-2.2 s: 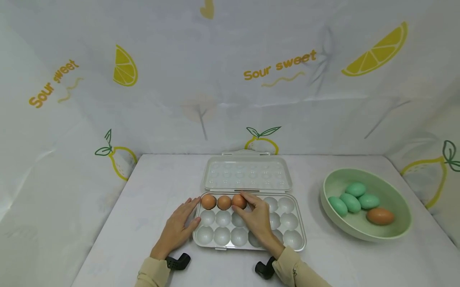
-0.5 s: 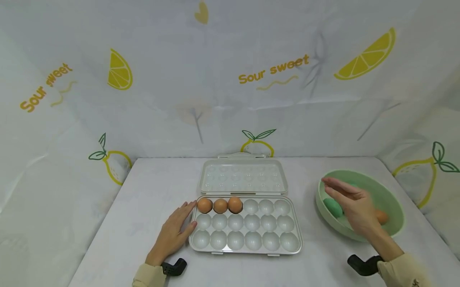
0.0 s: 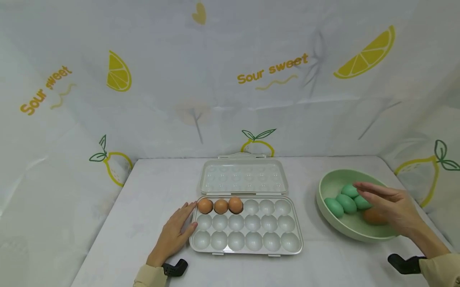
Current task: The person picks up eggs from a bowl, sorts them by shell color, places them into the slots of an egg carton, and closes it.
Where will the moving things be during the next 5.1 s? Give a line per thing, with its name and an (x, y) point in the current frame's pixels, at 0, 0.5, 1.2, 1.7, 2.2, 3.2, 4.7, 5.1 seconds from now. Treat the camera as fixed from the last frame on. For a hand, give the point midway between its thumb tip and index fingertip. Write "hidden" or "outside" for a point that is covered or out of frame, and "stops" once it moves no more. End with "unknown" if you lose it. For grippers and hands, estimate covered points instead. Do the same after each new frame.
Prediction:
brown egg: (374, 216) (374, 216) (374, 217) (369, 220) (368, 218) (355, 190) (290, 184) (272, 190)
right hand: (367, 191) (374, 202) (373, 218) (368, 222) (368, 219) (361, 189) (296, 184) (277, 190)

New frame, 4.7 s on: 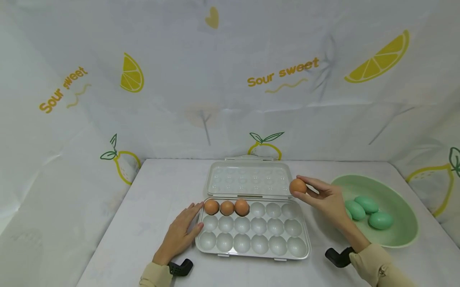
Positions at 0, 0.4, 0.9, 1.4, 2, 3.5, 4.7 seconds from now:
brown egg: (298, 187) (280, 193) (262, 203) (258, 205) (258, 208) stops
right hand: (304, 187) (285, 193) (265, 202) (260, 205) (260, 208) (262, 206) (330, 185)

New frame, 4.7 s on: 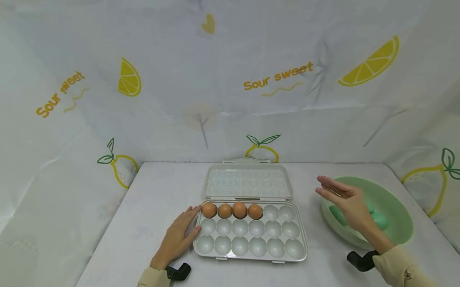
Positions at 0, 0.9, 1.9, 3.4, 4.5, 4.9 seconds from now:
green egg: (338, 215) (338, 215) (340, 210) (315, 192) (256, 205) (233, 212)
right hand: (326, 186) (345, 210) (341, 208) (321, 190) (261, 205) (236, 213)

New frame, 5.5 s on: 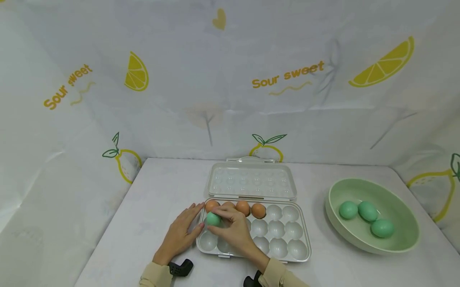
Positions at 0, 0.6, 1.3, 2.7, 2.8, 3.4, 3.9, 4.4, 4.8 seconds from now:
right hand: (214, 220) (211, 223) (213, 224) (233, 211) (240, 208) (292, 194) (333, 194) (356, 198) (355, 202)

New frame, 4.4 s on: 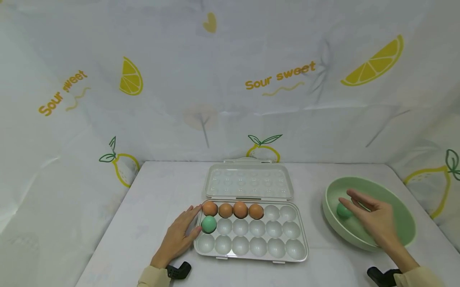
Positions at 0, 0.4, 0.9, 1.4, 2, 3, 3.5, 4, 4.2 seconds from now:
green egg: (344, 210) (344, 210) (339, 207) (337, 208) (337, 206) (330, 196) (304, 194) (267, 200) (254, 207)
right hand: (352, 196) (351, 201) (344, 206) (341, 209) (340, 206) (334, 196) (307, 192) (270, 201) (258, 207)

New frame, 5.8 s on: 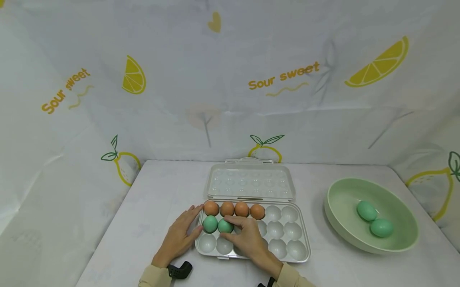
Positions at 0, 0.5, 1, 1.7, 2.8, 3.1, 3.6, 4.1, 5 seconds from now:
green egg: (367, 210) (367, 210) (367, 210) (367, 210) (367, 210) (367, 210) (365, 211) (357, 210) (351, 201)
right hand: (227, 228) (227, 225) (239, 214) (274, 201) (356, 196) (367, 197) (367, 203) (361, 206) (356, 198)

